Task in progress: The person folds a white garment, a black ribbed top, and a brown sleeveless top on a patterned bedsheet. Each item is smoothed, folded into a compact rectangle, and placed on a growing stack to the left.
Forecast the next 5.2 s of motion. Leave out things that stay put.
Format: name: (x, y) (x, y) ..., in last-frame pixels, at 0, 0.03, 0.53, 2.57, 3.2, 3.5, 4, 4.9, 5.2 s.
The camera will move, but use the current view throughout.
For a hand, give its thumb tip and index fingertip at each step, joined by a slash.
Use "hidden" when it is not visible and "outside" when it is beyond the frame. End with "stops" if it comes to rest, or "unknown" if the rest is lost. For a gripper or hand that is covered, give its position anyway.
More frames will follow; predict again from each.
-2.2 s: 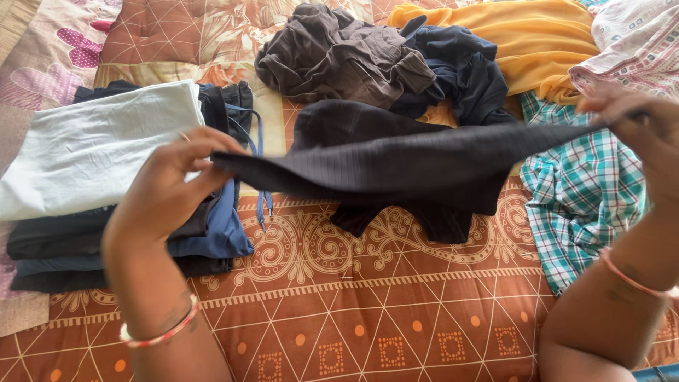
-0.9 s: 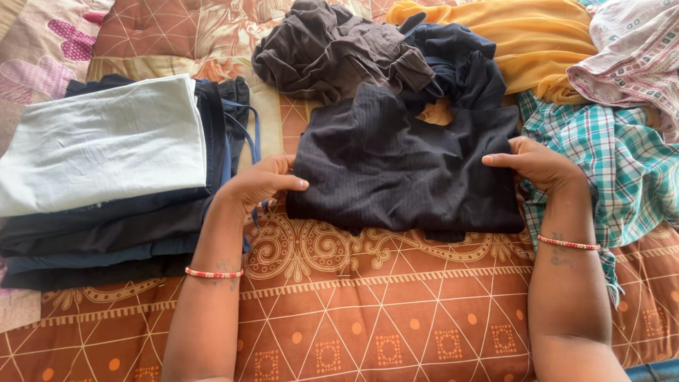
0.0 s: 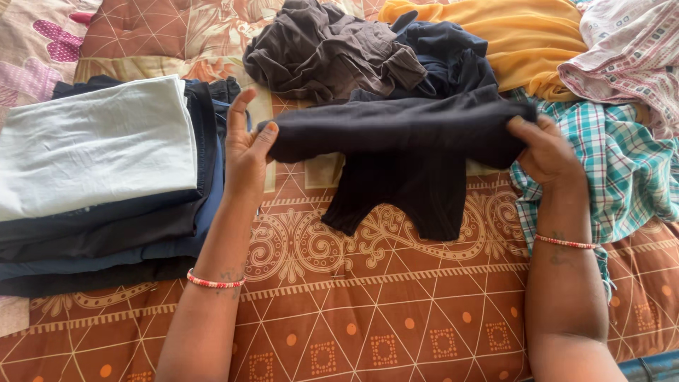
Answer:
black ribbed top: (398, 143) (401, 140) (396, 150) (396, 96) (392, 92) (373, 85) (386, 184) (391, 203) (389, 204)
left hand: (291, 140)/(269, 100) (289, 140)/(272, 102) (306, 163)/(308, 121) unknown
right hand: (500, 136)/(493, 123) (505, 130)/(498, 117) (482, 146)/(479, 127) outside outside outside (497, 69)/(500, 74) (478, 101)/(485, 99) (476, 102)/(476, 111)

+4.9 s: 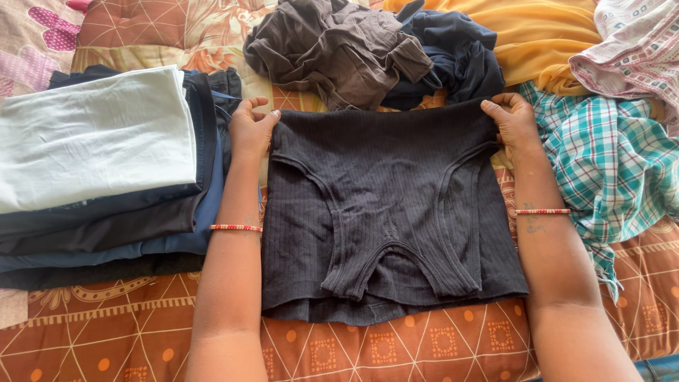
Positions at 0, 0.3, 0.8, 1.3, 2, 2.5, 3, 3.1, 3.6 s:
black ribbed top: (390, 207) (389, 208) (388, 209) (389, 210) (389, 209) (400, 225) (398, 235) stops
left hand: (277, 112)/(266, 100) (276, 112)/(267, 100) (286, 118)/(288, 105) (291, 127)/(298, 109) (286, 118)/(287, 98) (378, 136)/(395, 121) (394, 156)/(404, 139) (394, 155)/(401, 141) (399, 159)/(397, 148)
right hand: (484, 102)/(492, 99) (483, 103)/(482, 112) (480, 106)/(477, 111) (474, 107)/(471, 111) (481, 104)/(476, 106) (426, 134)/(422, 131) (406, 152)/(403, 147) (406, 153)/(403, 148) (412, 155)/(409, 145)

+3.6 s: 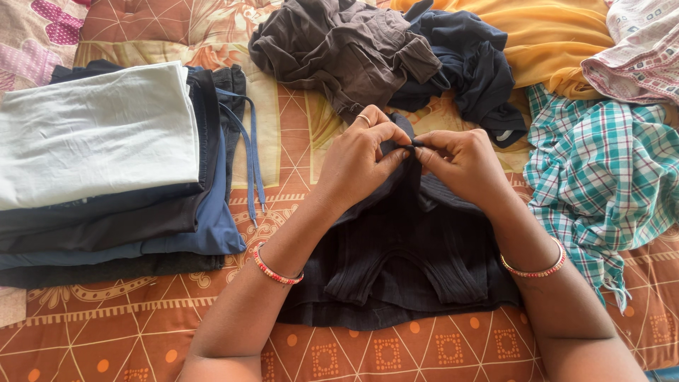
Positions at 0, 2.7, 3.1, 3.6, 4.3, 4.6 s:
black ribbed top: (403, 233) (542, 33) (408, 201) (408, 198) (409, 219) (409, 219)
left hand: (405, 155)/(403, 144) (387, 58)/(385, 45) (350, 301)/(353, 296) (442, 299)/(449, 267) (456, 329)/(470, 316) (459, 331)/(446, 335)
right hand: (419, 151)/(415, 141) (631, 77)/(622, 64) (496, 282)/(485, 281) (448, 171)/(448, 171) (454, 131)/(458, 141) (468, 125)/(468, 131)

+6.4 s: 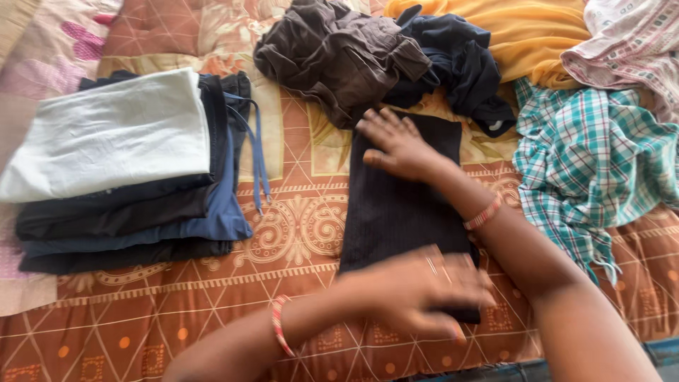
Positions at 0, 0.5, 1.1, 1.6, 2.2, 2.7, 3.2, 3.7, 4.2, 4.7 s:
black ribbed top: (407, 210) (423, 214) (408, 221) (414, 225) (404, 212) (405, 212) (405, 217) (405, 216) (408, 257) (405, 207)
left hand: (447, 333)/(478, 295) (414, 263)/(417, 220) (372, 115)/(363, 130) (370, 89)/(376, 90) (448, 230)/(454, 194) (412, 342)/(440, 310) (336, 287)/(369, 275) (348, 256)/(387, 246) (350, 320)/(386, 297) (360, 187)/(365, 179)
right hand: (366, 161)/(360, 128) (407, 143)/(410, 112) (358, 255)/(335, 207) (377, 211)/(364, 167) (429, 130)/(441, 99) (426, 249)/(410, 209) (466, 350)/(421, 288) (466, 299)/(426, 270) (490, 345)/(447, 311) (451, 181)/(444, 178)

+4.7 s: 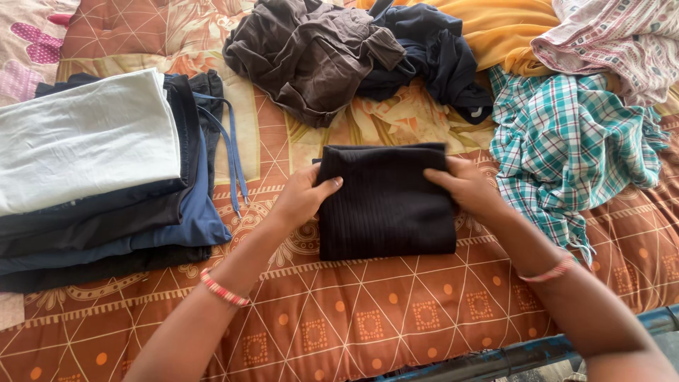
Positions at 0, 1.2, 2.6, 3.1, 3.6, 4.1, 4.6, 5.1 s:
black ribbed top: (386, 202) (378, 198) (378, 206) (371, 202) (372, 192) (154, 117) (77, 135) (86, 131)
left hand: (340, 183)/(346, 175) (383, 205)/(365, 162) (347, 222)/(320, 181) (328, 204)/(319, 184) (330, 211)/(324, 172) (107, 146)/(75, 83) (20, 156)/(10, 120) (67, 89)/(39, 63)
right hand: (430, 174)/(423, 171) (365, 211)/(371, 165) (420, 208)/(417, 179) (409, 195)/(427, 180) (412, 177)/(422, 156) (253, 109)/(237, 76) (146, 124)/(133, 91) (64, 118)/(66, 55)

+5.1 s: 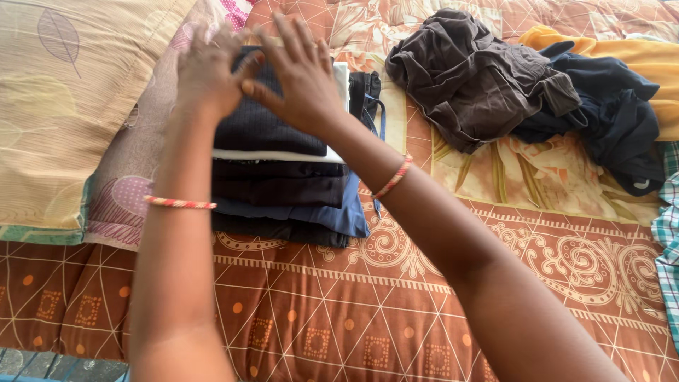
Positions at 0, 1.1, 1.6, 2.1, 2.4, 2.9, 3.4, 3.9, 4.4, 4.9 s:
black ribbed top: (267, 106) (250, 109) stops
brown sleeveless top: (475, 81) (475, 81) (475, 81) (492, 81) (495, 84) (542, 112) (538, 160) (498, 188) (498, 188) (482, 199)
left hand: (258, 66)/(241, 38) (327, 92)/(307, 71) (439, 156)/(444, 119) (443, 155)/(449, 130) (467, 169)/(462, 150) (557, 252)/(555, 236) (546, 180)/(539, 180) (487, 155)/(447, 111) (447, 157)/(454, 121) (457, 181)/(483, 174)
right hand: (251, 91)/(268, 36) (465, 178)/(479, 138) (484, 174)/(492, 152) (483, 178)/(490, 154) (482, 179)/(490, 154) (522, 148)/(516, 137) (503, 165)/(514, 130) (441, 255)/(429, 214) (451, 220)/(446, 200) (480, 242)/(481, 219)

